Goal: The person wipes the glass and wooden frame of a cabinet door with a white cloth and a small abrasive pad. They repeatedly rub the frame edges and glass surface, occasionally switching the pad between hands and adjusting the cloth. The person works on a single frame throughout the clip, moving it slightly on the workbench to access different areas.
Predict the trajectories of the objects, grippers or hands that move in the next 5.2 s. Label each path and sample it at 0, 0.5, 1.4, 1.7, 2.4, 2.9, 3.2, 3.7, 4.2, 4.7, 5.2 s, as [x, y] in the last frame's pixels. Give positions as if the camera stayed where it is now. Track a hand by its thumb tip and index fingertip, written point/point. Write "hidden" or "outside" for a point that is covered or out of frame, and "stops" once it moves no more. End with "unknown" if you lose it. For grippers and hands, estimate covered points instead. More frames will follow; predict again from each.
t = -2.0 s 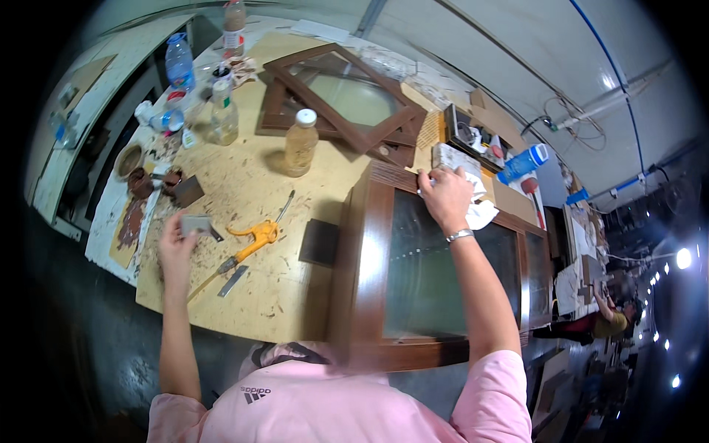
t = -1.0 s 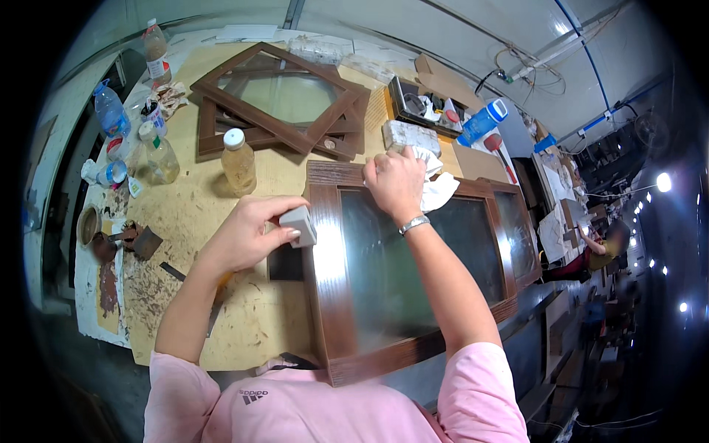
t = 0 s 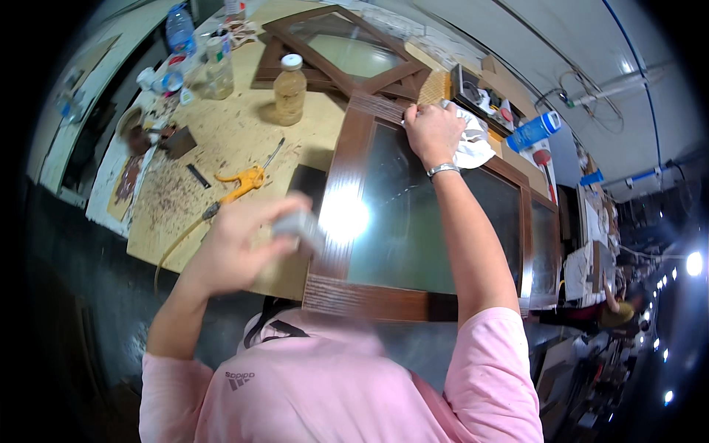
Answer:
small grey sanding block: [299, 229] [283, 292] [348, 84] [302, 212] hidden hidden hidden hidden hidden hidden hidden
white cloth: [470, 141] [469, 139] [468, 299] [467, 294] [394, 293] [326, 288] [350, 252] [362, 194] [368, 170] [379, 125] [372, 127]
left hand: [290, 249]/[302, 211] [277, 309]/[280, 274] [338, 91]/[347, 73] [290, 228]/[305, 202] [390, 307]/[378, 281] [326, 276]/[317, 252] [364, 238]/[366, 215] [371, 169]/[370, 150] [368, 148]/[368, 130] [366, 107]/[360, 95] [366, 104]/[355, 96]
right hand: [414, 108]/[421, 119] [411, 109]/[415, 112] [409, 299]/[415, 298] [407, 302]/[412, 298] [392, 269]/[414, 224] [427, 243]/[450, 213] [435, 242]/[443, 230] [429, 243]/[436, 235] [424, 244]/[429, 238] stops

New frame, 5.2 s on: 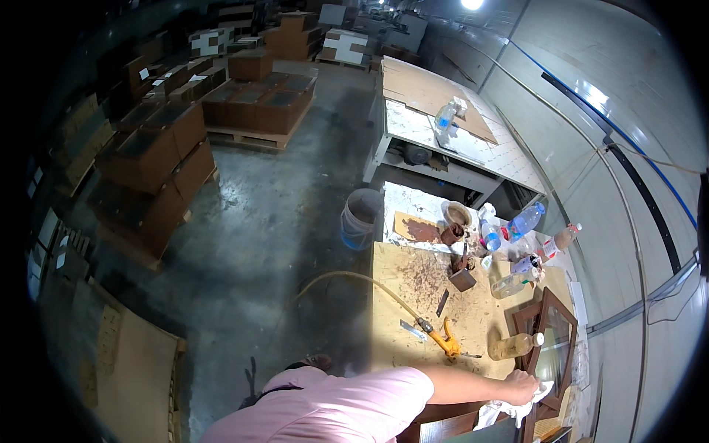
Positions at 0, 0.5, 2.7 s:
white cloth: [512, 408] [495, 413] hidden
left hand: [527, 396]/[528, 386] [511, 403]/[506, 399] unknown

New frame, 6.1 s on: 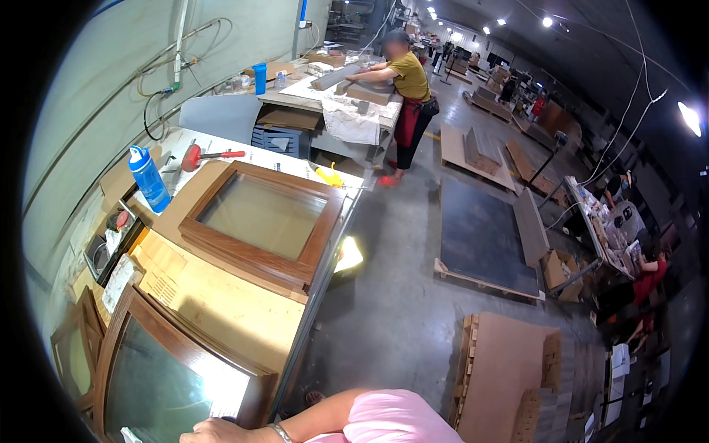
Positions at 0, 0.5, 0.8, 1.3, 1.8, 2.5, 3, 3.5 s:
small grey sanding block: hidden hidden hidden outside [188, 442] [174, 427] outside outside
right hand: outside outside outside outside [178, 410]/[175, 405] [181, 436]/[175, 428] outside outside

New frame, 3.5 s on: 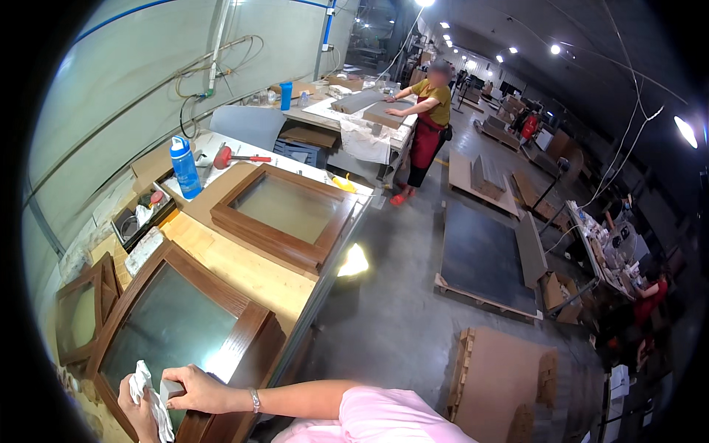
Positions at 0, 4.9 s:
small grey sanding block: [171, 391] [238, 318]
right hand: [172, 404]/[171, 390] [237, 332]/[233, 321]

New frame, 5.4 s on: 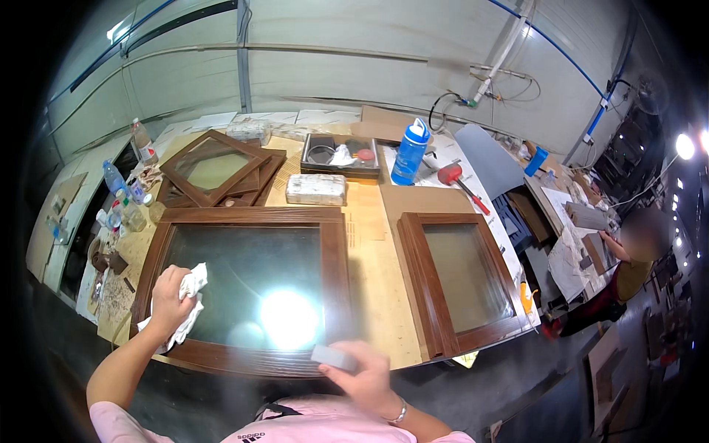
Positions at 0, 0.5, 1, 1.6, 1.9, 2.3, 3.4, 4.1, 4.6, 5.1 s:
small grey sanding block: [333, 358] [307, 319] [318, 320] [303, 333] [299, 337] [314, 336] [295, 387] [355, 383] [375, 373] [376, 389]
white cloth: [186, 301] [197, 308] [199, 304] [192, 301] [187, 304] [193, 312] [216, 229] stops
left hand: [190, 294]/[187, 278] [190, 315]/[197, 286] [191, 305]/[192, 289] [181, 308]/[186, 283] [181, 309]/[184, 283] [189, 312]/[192, 287] [211, 219]/[218, 204] [210, 215]/[217, 202] stops
right hand: [321, 364]/[331, 347] [293, 320]/[308, 314] [303, 318]/[315, 312] [282, 328]/[302, 321] [280, 334]/[298, 324] [302, 336]/[316, 329] [287, 382]/[301, 381] [349, 378]/[365, 372] [370, 368]/[379, 365] [367, 383]/[381, 382]

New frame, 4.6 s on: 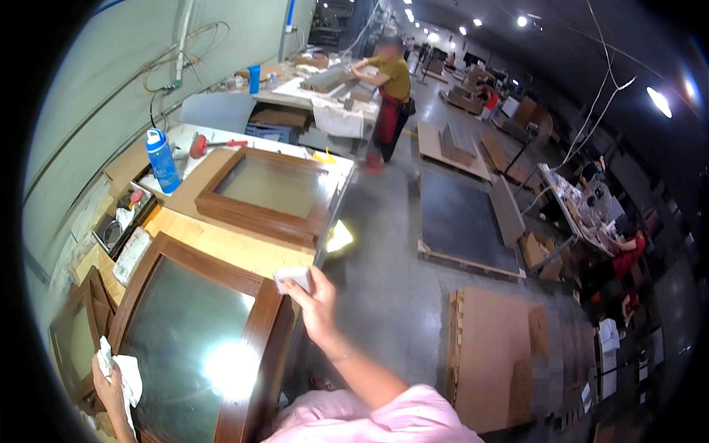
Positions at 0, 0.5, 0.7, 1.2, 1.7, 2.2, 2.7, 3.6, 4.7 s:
small grey sanding block: [294, 279] [309, 287] [315, 282] [281, 318] [285, 330] [268, 394] outside [224, 434] outside
white cloth: [122, 374] [126, 375] [124, 374] [124, 378] [125, 376] [128, 370] [136, 350] [154, 427] [163, 425]
left hand: [112, 368]/[103, 354] [113, 370]/[102, 354] [113, 369]/[104, 353] [112, 368]/[103, 353] [113, 369]/[103, 355] [113, 363]/[105, 351] [118, 353]/[108, 342] [203, 442]/[168, 407] outside
right hand: [286, 280]/[288, 273] [299, 290]/[305, 281] [304, 288]/[311, 275] [277, 321]/[282, 306] [281, 333]/[283, 319] [267, 397]/[260, 387] outside [216, 441]/[214, 425] [184, 421]/[177, 401]

